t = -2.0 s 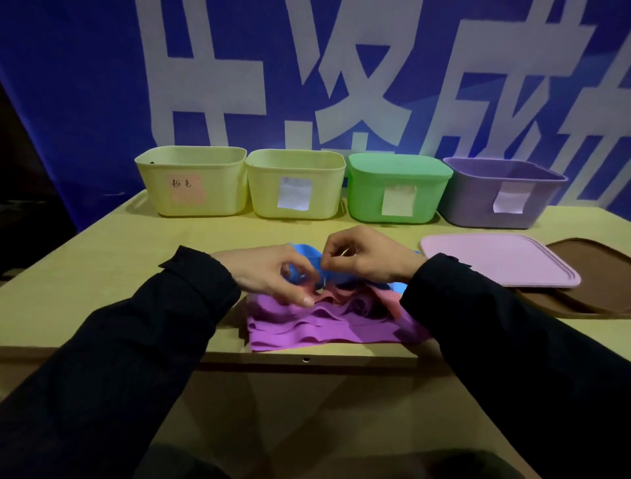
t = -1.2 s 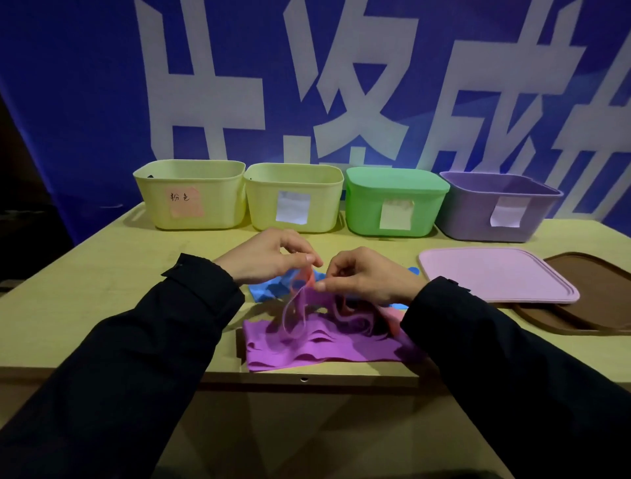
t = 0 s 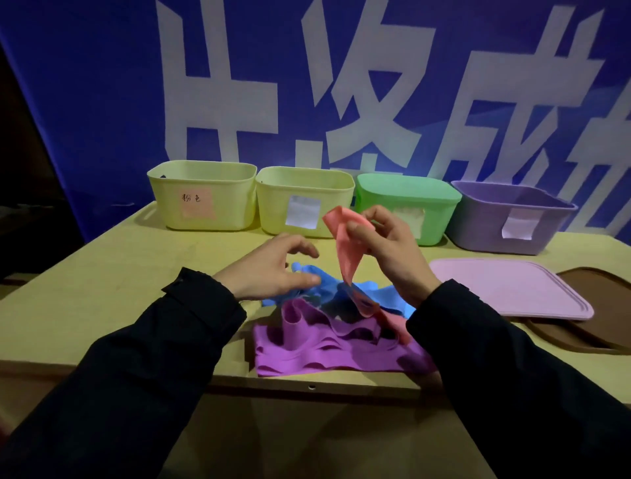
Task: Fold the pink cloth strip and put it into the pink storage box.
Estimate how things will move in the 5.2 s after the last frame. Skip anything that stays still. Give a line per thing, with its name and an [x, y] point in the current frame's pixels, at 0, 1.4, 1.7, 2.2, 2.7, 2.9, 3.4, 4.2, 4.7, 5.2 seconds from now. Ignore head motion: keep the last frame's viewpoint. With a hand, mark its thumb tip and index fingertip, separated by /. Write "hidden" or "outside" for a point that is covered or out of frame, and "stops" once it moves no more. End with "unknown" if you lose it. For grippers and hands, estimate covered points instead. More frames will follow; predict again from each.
pink cloth strip: [350, 262] [346, 253] [340, 263] [341, 270] [341, 276] [338, 275] [335, 280] [333, 283] [330, 280] [350, 268]
left hand: [320, 279]/[319, 258] [340, 196]/[343, 190] [336, 213]/[345, 208] [329, 225]/[336, 223] [343, 231]/[342, 229] [335, 235]/[340, 223] [328, 233]/[338, 235] [333, 241]/[332, 237] [327, 242]/[330, 233] [342, 222]/[348, 235]
right hand: [347, 227]/[354, 232] [363, 200]/[356, 188] [361, 209]/[348, 212] [351, 212]/[346, 219] [353, 231]/[348, 229] [355, 237]/[348, 229] [351, 227]/[342, 239] [342, 242]/[343, 231] [341, 237]/[339, 236] [347, 237]/[345, 235]

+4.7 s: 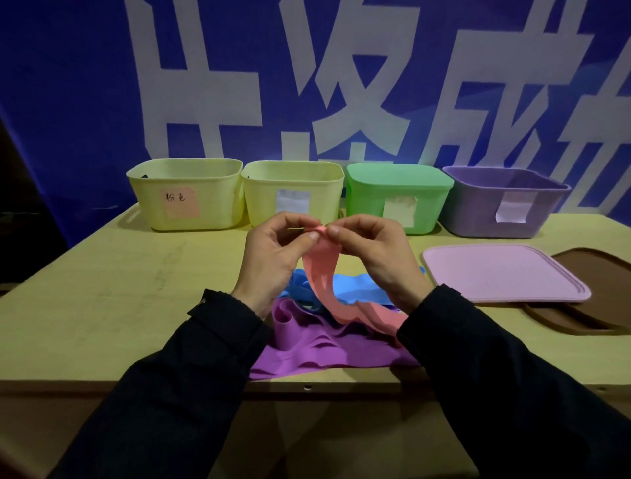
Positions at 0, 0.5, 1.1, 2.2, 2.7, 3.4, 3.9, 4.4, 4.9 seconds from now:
pink cloth strip: [321, 277] [341, 263] [356, 270] [345, 257] [349, 263] [336, 237] [335, 244] [334, 242] [349, 262]
left hand: [316, 238]/[318, 227] [329, 215]/[337, 228] [337, 235]/[332, 237] [321, 233]/[312, 220] [318, 231]/[312, 219] [312, 223]/[324, 209] [320, 232]/[309, 219] [317, 228]/[324, 218] [319, 233]/[317, 216]
right hand: [331, 231]/[328, 230] [336, 231]/[334, 229] [342, 236]/[347, 235] [331, 228]/[337, 233] [332, 235]/[342, 250] [326, 229]/[324, 224] [324, 236]/[335, 241] [325, 227]/[324, 221] [332, 240]/[344, 240]

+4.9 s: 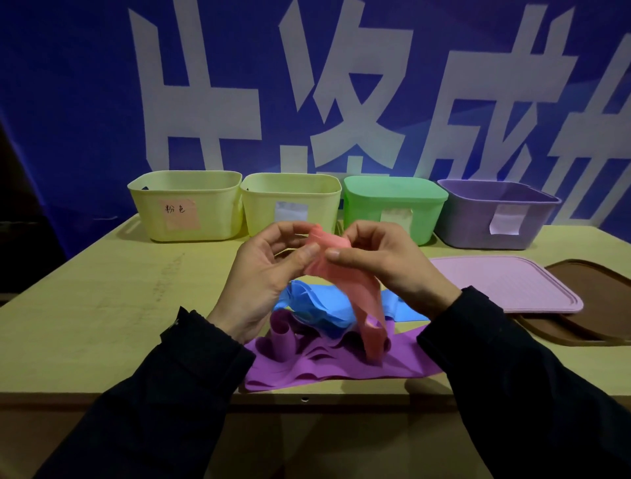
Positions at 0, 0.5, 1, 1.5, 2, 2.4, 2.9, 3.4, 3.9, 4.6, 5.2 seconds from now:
pink cloth strip: [345, 274] [337, 266] [339, 266] [331, 267] [328, 264] [322, 262] [318, 258] stops
left hand: [316, 246]/[314, 229] [322, 246]/[318, 231] [312, 240]/[307, 226] [303, 240]/[298, 224] [310, 243]/[301, 220] [296, 232]/[298, 218] [288, 233]/[293, 218] [299, 234]/[299, 221] [301, 237]/[301, 227] [301, 246]/[290, 220] [315, 251]/[304, 227]
right hand: [329, 252]/[340, 253] [327, 243]/[331, 250] [325, 257]/[335, 257] [330, 264]/[340, 265] [328, 263]/[338, 262] [329, 265]/[339, 265] [338, 260]/[343, 261] [332, 257]/[335, 253] [328, 265]/[327, 260] [342, 247]/[339, 253] [329, 245]/[327, 251]

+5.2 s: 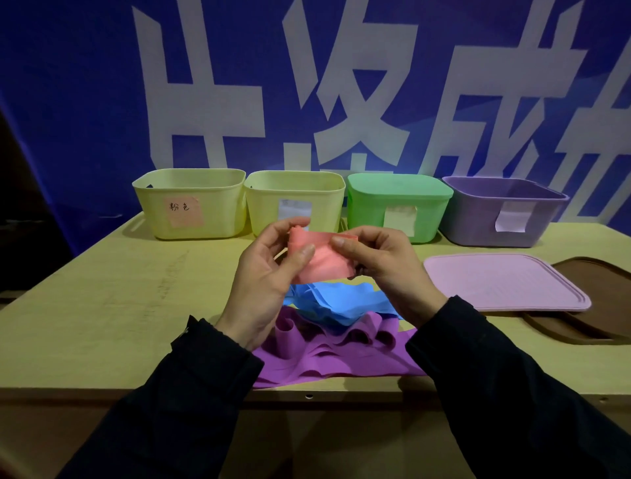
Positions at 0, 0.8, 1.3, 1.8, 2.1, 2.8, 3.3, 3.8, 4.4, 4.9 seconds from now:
pink cloth strip: [320, 256] [320, 253] [321, 257] [321, 258] [313, 251] [301, 254] [303, 245] [292, 245] [253, 243] [218, 233]
left hand: [320, 249]/[309, 224] [318, 251]/[303, 231] [317, 239]/[315, 236] [324, 253]/[311, 232] [316, 250]/[302, 232] [297, 239]/[301, 237] [301, 237]/[297, 235] [288, 241]/[294, 226] [261, 242]/[260, 241] [228, 231]/[222, 224]
right hand: [334, 243]/[332, 248] [328, 240]/[329, 244] [322, 240]/[325, 244] [320, 243]/[326, 246] [322, 246]/[322, 246] [308, 257]/[313, 250] [305, 259]/[309, 255] [301, 250]/[313, 236] [270, 244]/[274, 247] [228, 235]/[239, 236]

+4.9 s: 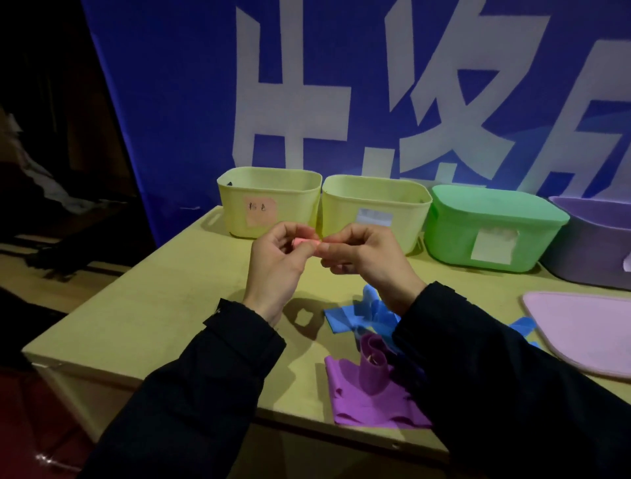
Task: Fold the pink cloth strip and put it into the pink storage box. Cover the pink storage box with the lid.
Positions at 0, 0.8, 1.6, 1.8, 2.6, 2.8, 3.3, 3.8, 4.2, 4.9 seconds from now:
pink cloth strip: [307, 244] [288, 180] hidden hidden hidden hidden hidden hidden hidden hidden
brown lid: outside outside outside outside outside outside outside outside outside [564, 208]
left hand: [317, 242]/[312, 234] [286, 177]/[282, 176] [339, 218]/[344, 222] [388, 263]/[390, 270] [469, 326]/[465, 327] [474, 336]/[467, 339] [469, 335]/[462, 339] [468, 333]/[462, 338] [468, 333]/[463, 338] [447, 289]/[439, 269]
right hand: [318, 247]/[328, 249] [296, 176]/[294, 177] [359, 227]/[347, 231] [395, 266]/[387, 270] [522, 314]/[507, 299] [558, 354]/[558, 355] outside outside outside outside

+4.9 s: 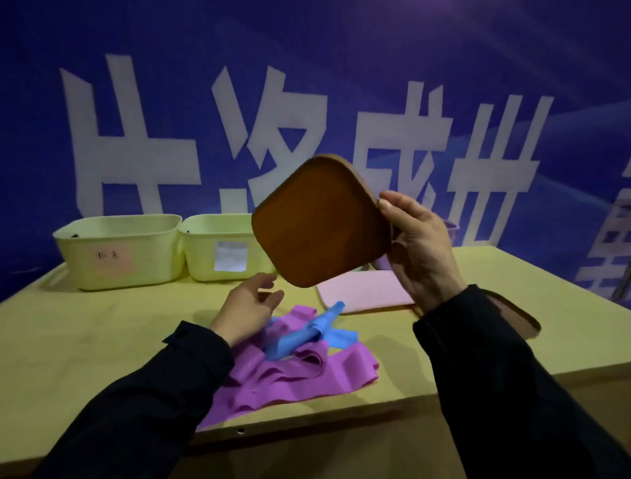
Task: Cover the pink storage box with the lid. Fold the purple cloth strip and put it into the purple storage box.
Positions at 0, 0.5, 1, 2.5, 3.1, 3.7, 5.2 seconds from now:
brown lid: [321, 220] [184, 222] [116, 206] [114, 227] [117, 225] stops
purple cloth strip: [286, 326] [286, 326] [286, 326] [286, 326] [286, 326] [286, 326] [261, 296]
left hand: [281, 293]/[277, 279] [132, 268]/[126, 259] [56, 211]/[48, 212] [83, 229]/[69, 225] [65, 231]/[68, 226] [105, 243]/[116, 246] [257, 258]/[265, 263]
right hand: [382, 205]/[379, 196] [252, 216]/[251, 205] [160, 206]/[172, 202] [131, 221]/[146, 212] [115, 222]/[123, 227] [136, 231]/[145, 239] [265, 293]/[267, 276]

